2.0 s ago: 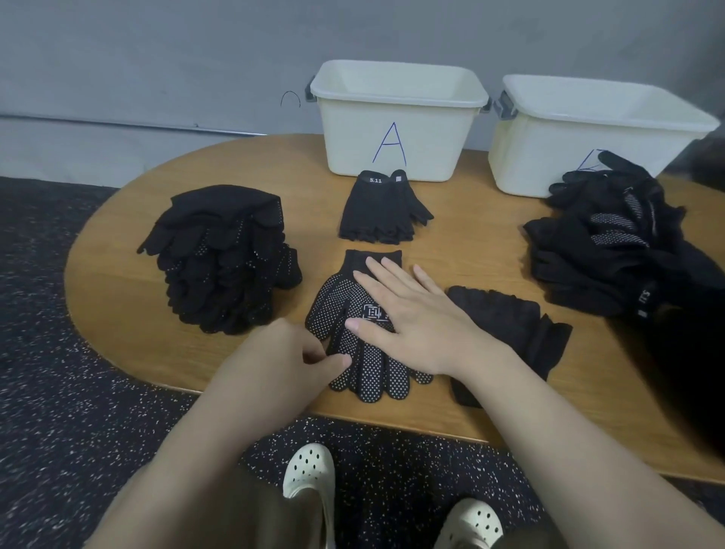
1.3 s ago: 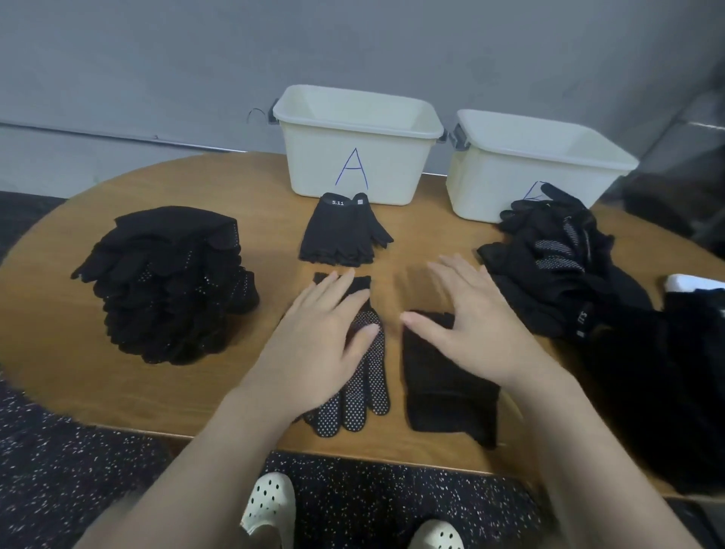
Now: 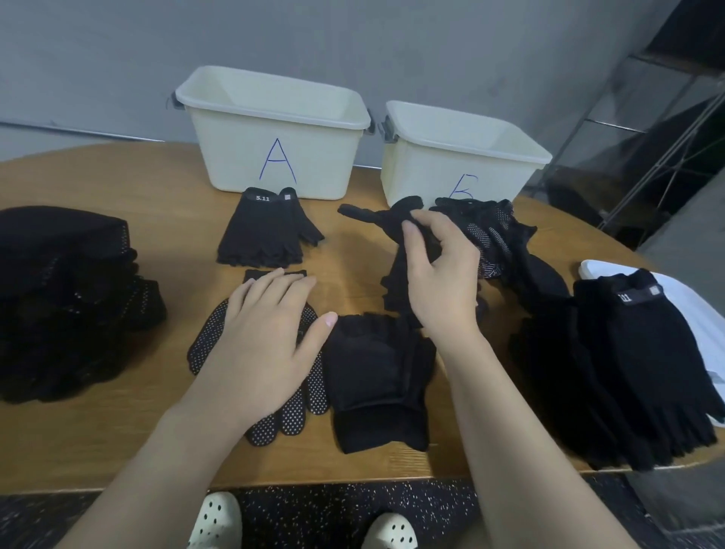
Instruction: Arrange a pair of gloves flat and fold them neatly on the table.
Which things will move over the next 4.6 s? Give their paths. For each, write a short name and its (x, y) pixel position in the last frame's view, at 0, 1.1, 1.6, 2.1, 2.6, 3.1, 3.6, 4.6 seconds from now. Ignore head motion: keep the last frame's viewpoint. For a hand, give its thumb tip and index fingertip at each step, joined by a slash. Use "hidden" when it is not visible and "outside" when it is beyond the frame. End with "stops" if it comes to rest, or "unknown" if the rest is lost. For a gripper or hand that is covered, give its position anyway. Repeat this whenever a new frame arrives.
black fingerless glove: (391, 221) (267, 264) (222, 259) (255, 257) (337, 321) (374, 314) (384, 255) (376, 302)
black fingerless glove: hidden (341, 285) (340, 275) hidden hidden hidden hidden (349, 270)
left hand: (329, 311)/(315, 280) (269, 282)/(265, 255) (225, 279)/(223, 250) (257, 281)/(239, 238) (339, 291)/(351, 284) (321, 277)/(338, 270) (317, 272)/(293, 249) (335, 298)/(369, 280)
right hand: (414, 226)/(409, 217) (345, 255)/(323, 241) (348, 284)/(341, 260) (327, 270)/(321, 267) (386, 246)/(379, 269) (398, 274)/(382, 255) (404, 252)/(406, 226) (425, 246)/(341, 320)

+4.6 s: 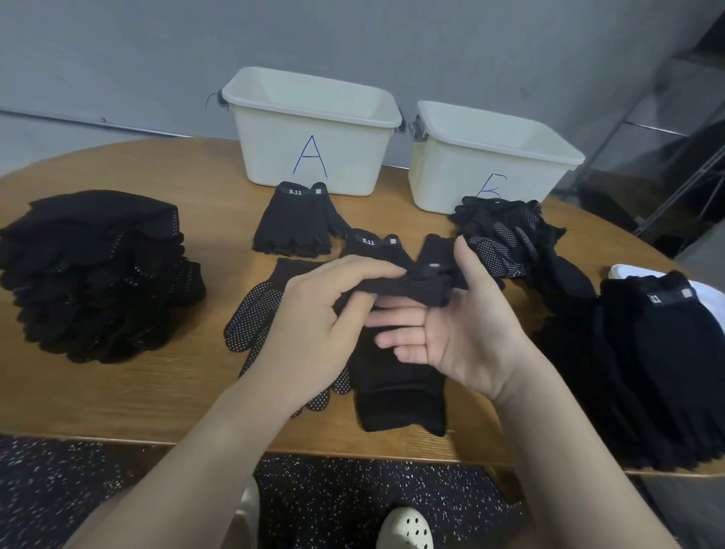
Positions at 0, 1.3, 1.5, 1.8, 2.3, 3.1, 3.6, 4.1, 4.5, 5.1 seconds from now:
black fingerless glove: (397, 379) (397, 379) (397, 379) (397, 379) hidden hidden hidden hidden (407, 376) (424, 332)
black fingerless glove: (402, 289) (393, 314) (393, 329) (395, 346) (392, 349) (395, 355) (395, 355) (395, 355) (392, 334) (418, 284)
left hand: (363, 284)/(397, 268) (362, 292)/(379, 273) (366, 310)/(370, 311) (368, 317)/(352, 316) (368, 320)/(354, 315) (397, 363)/(387, 313) (390, 374)/(374, 323) (408, 439)/(397, 379) (408, 379)/(394, 379) (428, 361)/(418, 306)
right hand: (452, 239)/(367, 306) (426, 312)/(415, 302) (427, 332)/(421, 321) (424, 346)/(429, 340) (443, 334)/(448, 354) (413, 347)/(400, 307) (421, 370)/(399, 326) (463, 372)/(423, 316) (431, 411)/(409, 355) (441, 321)/(431, 312)

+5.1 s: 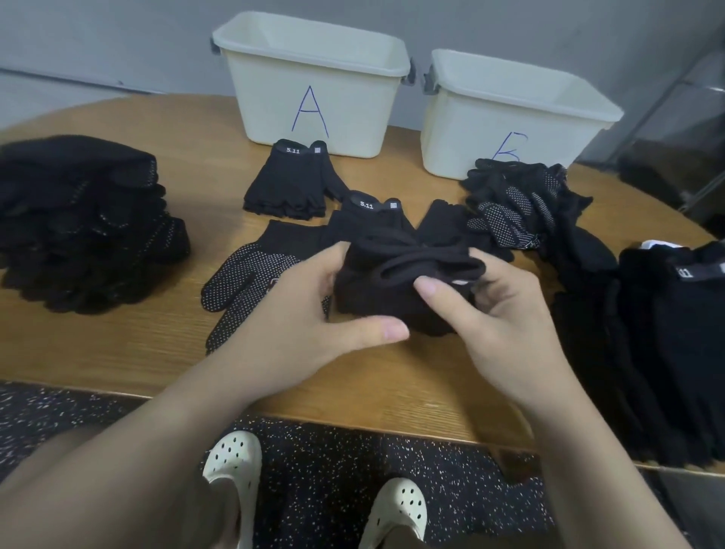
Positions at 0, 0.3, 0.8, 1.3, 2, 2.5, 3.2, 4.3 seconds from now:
black fingerless glove: (402, 297) (408, 272) (331, 205) (290, 155) (290, 161) stops
left hand: (404, 328)/(400, 269) (373, 287)/(381, 295) (289, 199)/(291, 210) (242, 160)/(241, 157) (255, 157)/(256, 141) (273, 186)/(267, 162) (328, 257)/(336, 218) (359, 202)/(371, 181)
right hand: (423, 286)/(414, 276) (453, 236)/(435, 234) (360, 195)/(357, 182) (312, 130)/(311, 140) (292, 137)/(308, 115) (297, 174)/(305, 145) (383, 260)/(393, 233) (411, 261)/(420, 236)

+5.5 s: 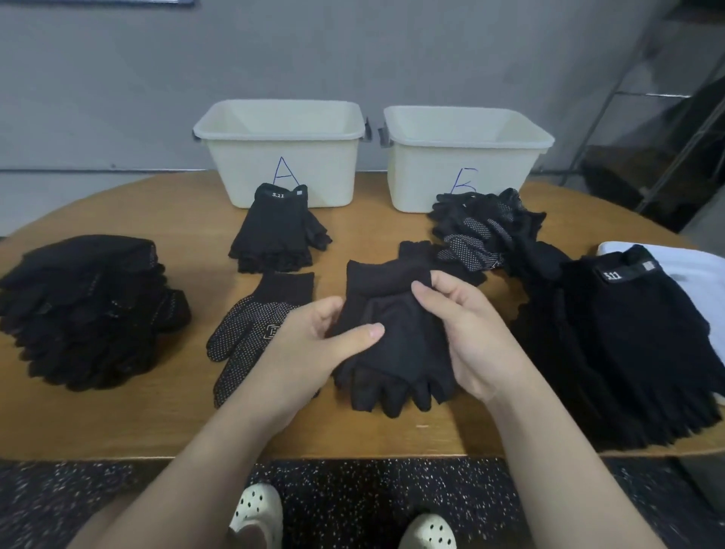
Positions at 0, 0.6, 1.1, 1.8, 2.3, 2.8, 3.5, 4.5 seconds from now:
black fingerless glove: (393, 334) (401, 345) (385, 362) (385, 362) (385, 362) (385, 362) (385, 362) hidden
black fingerless glove: (431, 258) (431, 258) (431, 258) (426, 260) (346, 232) (312, 254) (340, 280) (384, 342)
left hand: (374, 330)/(382, 312) (332, 310)/(330, 346) (414, 381)/(408, 321) (385, 336)/(387, 322) (332, 264)/(276, 214) (305, 264)/(301, 247) (343, 317)/(353, 284) (361, 299)/(359, 311)
right hand: (414, 285)/(394, 287) (426, 304)/(415, 305) (434, 301)/(436, 295) (437, 270)/(436, 275) (407, 228)/(385, 233) (380, 228)/(360, 237) (348, 245)/(335, 268) (408, 313)/(394, 313)

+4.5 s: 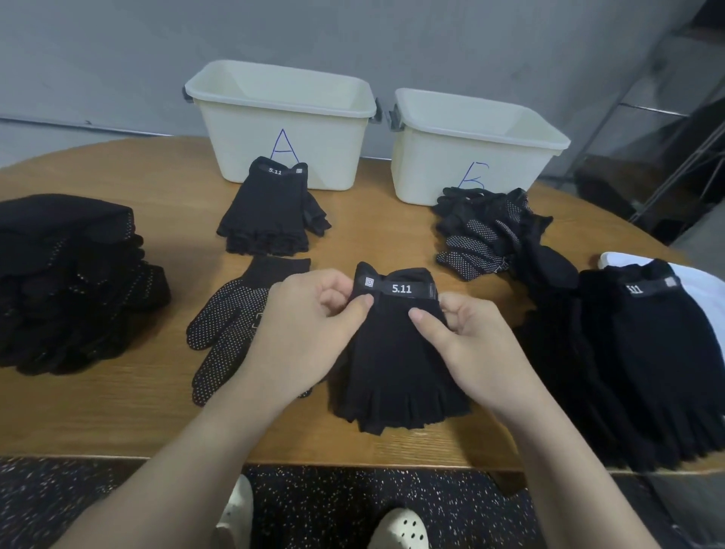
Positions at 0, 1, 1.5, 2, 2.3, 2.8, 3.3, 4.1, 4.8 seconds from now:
black fingerless glove: hidden hidden hidden hidden hidden hidden hidden (295, 247) (284, 226)
black fingerless glove: (394, 345) (386, 349) (386, 349) (386, 349) (384, 348) (377, 311) (301, 266) hidden hidden
left hand: (367, 294)/(364, 307) (388, 329)/(391, 287) (376, 350)/(365, 286) (360, 295)/(343, 294) (367, 306)/(350, 306) (354, 272)/(346, 267) (316, 255)/(316, 232) (246, 231)/(261, 199) (258, 233)/(260, 235)
right hand: (416, 313)/(401, 312) (423, 314)/(418, 283) (388, 339)/(410, 288) (400, 301)/(427, 307) (399, 311)/(410, 324) (395, 269)/(413, 270) (343, 248)/(339, 245) (324, 225)/(309, 226) (313, 206)/(308, 202)

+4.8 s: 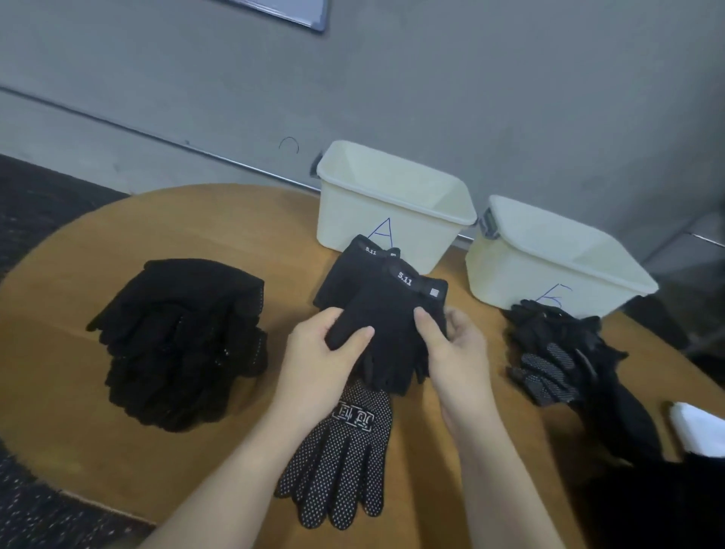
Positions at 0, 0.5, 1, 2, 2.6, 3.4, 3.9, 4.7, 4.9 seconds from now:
black fingerless glove: (391, 323) (374, 273) (368, 280) (361, 282) stops
black glove with white grip dots: (547, 376) (547, 376) (547, 376) (547, 376) (547, 376) (496, 358) (509, 420) (504, 442) (492, 462)
left hand: (367, 325)/(369, 327) (350, 282)/(342, 264) (340, 294)/(329, 268) (339, 300)/(334, 276) (424, 445)/(407, 399) (459, 421)/(448, 372) (494, 437)/(481, 448) (491, 406)/(488, 430) (494, 410)/(496, 435)
right hand: (420, 310)/(416, 305) (399, 240)/(398, 267) (391, 258)/(391, 266) (365, 275)/(368, 255) (527, 409)/(559, 395) (510, 362)/(503, 368) (566, 416)/(552, 444) (577, 423)/(572, 428) (550, 431)/(557, 415)

